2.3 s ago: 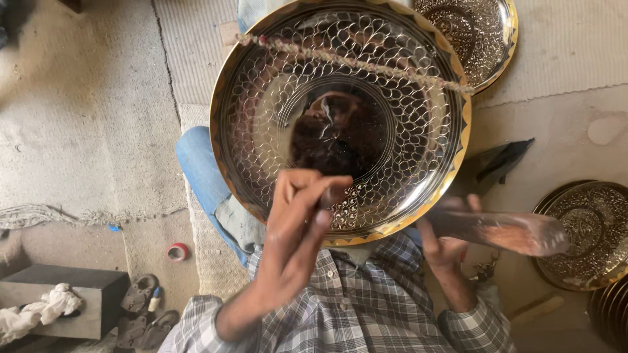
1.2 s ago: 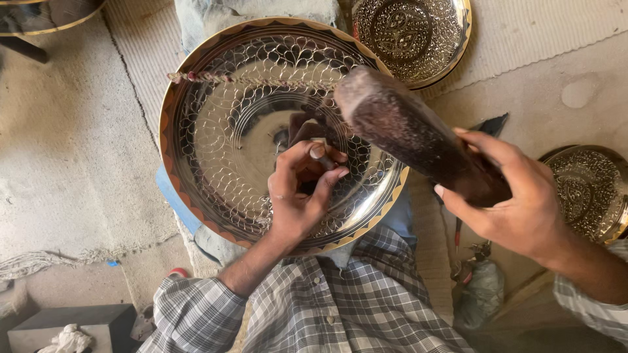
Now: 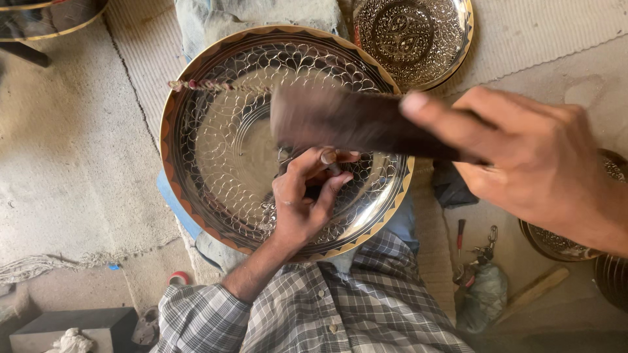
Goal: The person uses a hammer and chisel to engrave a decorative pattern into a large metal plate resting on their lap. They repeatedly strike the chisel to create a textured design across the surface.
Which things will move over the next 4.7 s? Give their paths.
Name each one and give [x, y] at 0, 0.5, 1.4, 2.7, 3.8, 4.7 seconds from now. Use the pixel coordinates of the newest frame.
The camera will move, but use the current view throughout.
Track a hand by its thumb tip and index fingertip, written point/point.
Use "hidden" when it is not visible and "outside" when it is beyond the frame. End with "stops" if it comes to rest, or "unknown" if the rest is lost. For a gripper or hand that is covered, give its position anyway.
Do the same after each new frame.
dark wooden mallet: [383, 125] [384, 137] [387, 115] [389, 143] [391, 151] [410, 118]
small metal chisel: [332, 162] [336, 169] [340, 162] [341, 176] [342, 176] [347, 167]
left hand: [344, 176]/[328, 158] [342, 179]/[330, 159] [348, 177]/[340, 159] [347, 184]/[344, 162] [348, 184]/[344, 160] [346, 183]/[341, 157]
right hand: [459, 138]/[402, 119] [466, 148]/[407, 106] [465, 147]/[407, 114] [480, 145]/[423, 108] [450, 163]/[425, 119] [465, 157]/[427, 114]

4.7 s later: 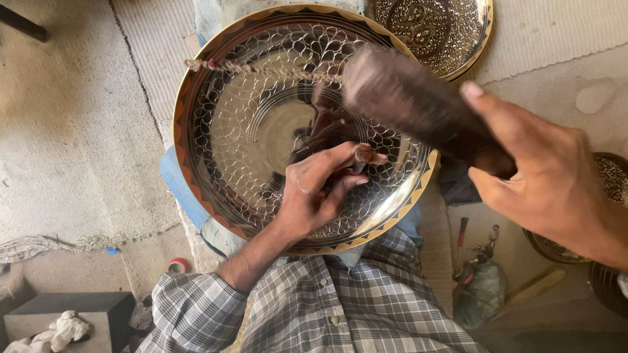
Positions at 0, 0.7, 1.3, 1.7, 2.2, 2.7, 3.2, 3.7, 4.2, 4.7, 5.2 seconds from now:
dark wooden mallet: [430, 112] [405, 131] [405, 139] [403, 134] [400, 151] [423, 119] [402, 149] [406, 127] [427, 125] [410, 157] [403, 158]
small metal chisel: [361, 160] [352, 163] [351, 169] [353, 165] [348, 175] [356, 164] [352, 161] [348, 158] [318, 159] [346, 179] [350, 175]
left hand: [359, 177]/[356, 149] [356, 170]/[354, 151] [357, 180]/[354, 158] [355, 182]/[353, 158] [356, 180]/[354, 158] [357, 183]/[356, 153] [357, 183]/[359, 157] [352, 175]/[353, 151] [334, 174]/[326, 145] [347, 185]/[347, 162] [353, 184]/[350, 159]
right hand: [483, 153]/[450, 107] [483, 153]/[440, 110] [487, 140]/[438, 115] [456, 159]/[444, 112] [462, 160]/[432, 117] [456, 162]/[449, 107] [464, 156]/[441, 116] [478, 151]/[435, 114] [485, 155]/[466, 102] [482, 174]/[442, 138] [469, 173]/[445, 129]

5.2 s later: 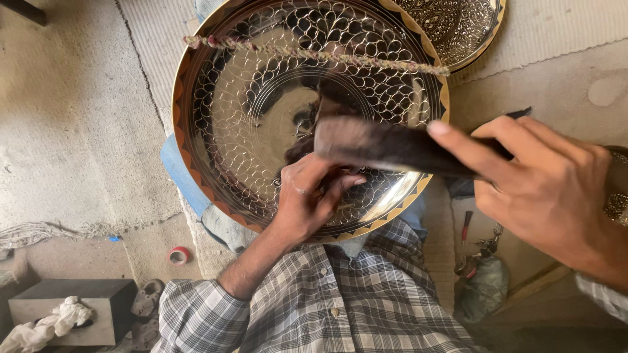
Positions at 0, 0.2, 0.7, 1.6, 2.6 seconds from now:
dark wooden mallet: [410, 148] [409, 147] [445, 115] [416, 138] [419, 126]
small metal chisel: [355, 165] [357, 163] [361, 159] [360, 163] [301, 154]
left hand: [357, 175]/[355, 148] [360, 177]/[356, 152] [357, 178]/[356, 144] [354, 178]/[356, 145] [326, 174]/[301, 144]
right hand: [478, 164]/[456, 117] [472, 161]/[457, 112] [474, 161]/[458, 110] [468, 163]/[455, 106] [485, 153]/[456, 101]

